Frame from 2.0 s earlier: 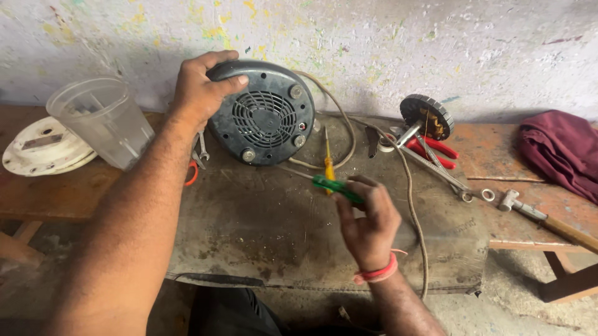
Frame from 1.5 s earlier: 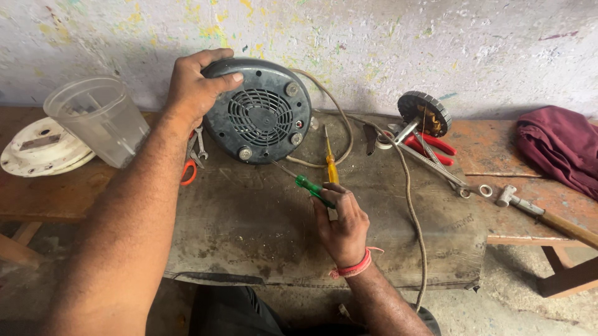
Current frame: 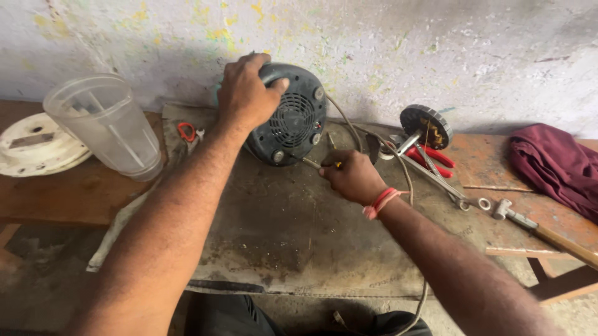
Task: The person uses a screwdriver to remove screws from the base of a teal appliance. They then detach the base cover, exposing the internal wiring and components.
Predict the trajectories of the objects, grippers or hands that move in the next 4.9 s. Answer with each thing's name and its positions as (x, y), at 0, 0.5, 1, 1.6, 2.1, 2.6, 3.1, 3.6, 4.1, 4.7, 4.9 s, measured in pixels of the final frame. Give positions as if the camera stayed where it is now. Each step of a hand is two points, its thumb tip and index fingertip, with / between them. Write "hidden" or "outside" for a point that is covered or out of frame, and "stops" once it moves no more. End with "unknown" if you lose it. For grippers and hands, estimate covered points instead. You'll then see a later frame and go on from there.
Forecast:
green-handled screwdriver: (316, 165) (310, 164) (311, 164) (311, 164) (312, 164) (314, 168) (313, 165) (327, 168) stops
right hand: (321, 170)/(322, 170) (323, 183)/(321, 169) (329, 184)/(327, 164) (321, 178)/(326, 163) (327, 178)/(325, 163) (336, 183)/(331, 170) (337, 183)/(326, 166) (338, 179)/(327, 165) (335, 182)/(333, 179) (338, 176)/(339, 169) (336, 177)/(347, 162)

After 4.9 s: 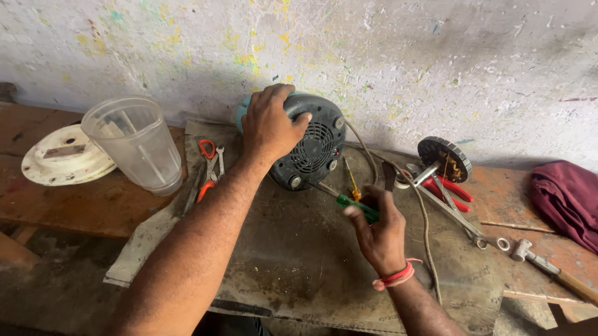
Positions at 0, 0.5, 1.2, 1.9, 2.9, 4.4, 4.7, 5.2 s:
teal blender motor unit with dark base: (304, 140) (304, 140) (303, 140) (302, 140) (303, 140) (301, 140) (297, 142) (260, 146)
green-handled screwdriver: (344, 201) (345, 199) (344, 201) (342, 202) (345, 205) (347, 203) (376, 196) (375, 189)
left hand: (306, 118)/(291, 90) (306, 118)/(290, 90) (305, 118)/(289, 89) (306, 117)/(289, 88) (305, 117)/(290, 89) (304, 117)/(287, 87) (295, 123)/(274, 89) (234, 140)/(216, 110)
right hand: (352, 207)/(364, 192) (355, 211)/(369, 196) (359, 213)/(363, 204) (358, 215)/(357, 215) (365, 208)/(367, 201) (358, 213)/(368, 201) (394, 208)/(396, 201) (401, 200)/(397, 194)

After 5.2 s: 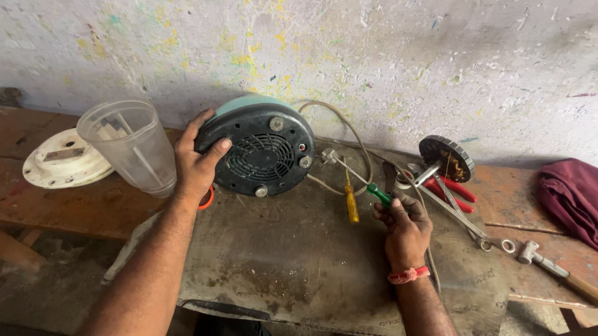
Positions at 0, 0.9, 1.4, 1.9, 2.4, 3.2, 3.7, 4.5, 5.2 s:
teal blender motor unit with dark base: (256, 147) (261, 147) (278, 146) (288, 141) stops
green-handled screwdriver: (373, 189) (372, 191) (377, 191) (383, 187) (330, 149) (321, 137) (322, 122) stops
left hand: (229, 141)/(212, 112) (236, 137)/(220, 111) (267, 136)/(245, 103) (291, 132)/(276, 93) (297, 124)/(277, 90) stops
right hand: (398, 200)/(395, 193) (399, 199)/(395, 195) (392, 201)/(397, 197) (397, 201)/(400, 195) (340, 166)/(347, 157) (341, 145)/(331, 141) (336, 134)/(328, 128) (332, 133)/(328, 130) (327, 134)/(333, 133)

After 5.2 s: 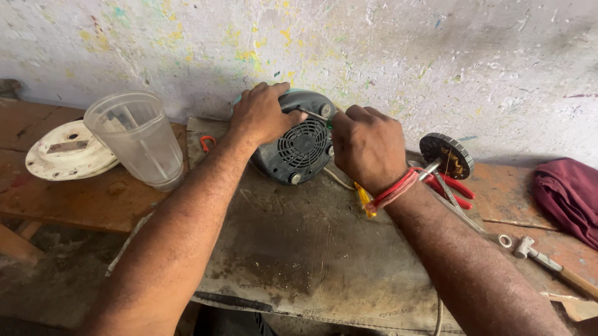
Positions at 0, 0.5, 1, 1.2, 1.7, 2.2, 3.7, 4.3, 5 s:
left hand: (304, 119)/(284, 87) (304, 118)/(285, 85) (303, 119)/(295, 88) (304, 121)/(308, 93) (309, 116)/(307, 111) (312, 121)/(313, 108) (301, 123)/(303, 89) (299, 121)/(291, 98) (299, 138)/(297, 93)
right hand: (336, 130)/(342, 129) (337, 128)/(344, 126) (331, 121)/(338, 119) (330, 122)/(351, 124) (333, 125)/(342, 120) (343, 128)/(340, 116) (341, 134)/(333, 131) (333, 130)/(342, 134) (332, 132)/(345, 129)

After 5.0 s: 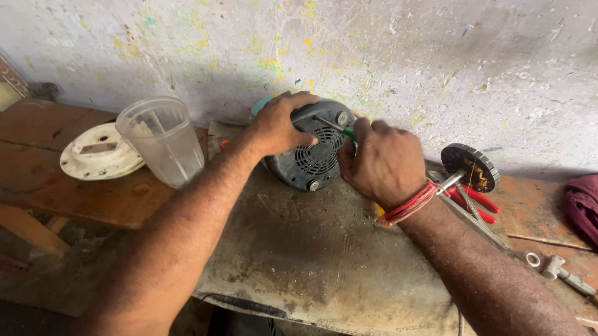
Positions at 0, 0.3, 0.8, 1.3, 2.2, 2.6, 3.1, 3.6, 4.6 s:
green-handled screwdriver: (349, 132) (352, 137) (336, 140) (352, 132) (351, 132) (350, 133) (349, 133) (348, 132) (394, 176)
left hand: (315, 145)/(314, 100) (314, 142)/(312, 97) (315, 143)/(311, 95) (314, 144)/(312, 97) (316, 146)/(315, 99) (315, 148)/(315, 101) (315, 148)/(315, 100) (312, 146)/(314, 99) (284, 158)/(255, 121)
right hand: (349, 140)/(362, 137) (357, 145)/(365, 138) (348, 162)/(341, 155) (361, 139)/(364, 127) (366, 139)/(365, 132) (367, 141)/(370, 129) (366, 137)/(369, 135) (363, 144)/(361, 140) (408, 183)/(412, 178)

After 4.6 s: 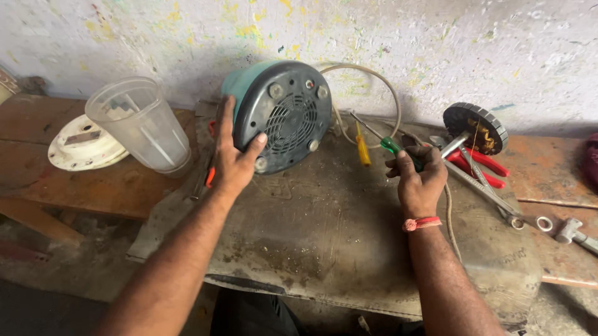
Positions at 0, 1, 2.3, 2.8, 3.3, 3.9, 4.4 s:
teal blender motor unit with dark base: (278, 116) (274, 105) (268, 106) stops
green-handled screwdriver: (389, 145) (307, 166) (282, 149) (276, 153) (271, 151) (274, 153) (272, 156)
left hand: (265, 134)/(229, 96) (270, 142)/(218, 120) stops
right hand: (404, 152)/(409, 146) (317, 187)/(321, 177) (291, 158)/(295, 156) (281, 166)/(280, 157) (291, 164)/(287, 161) (277, 163)/(280, 146) (283, 167)/(279, 152)

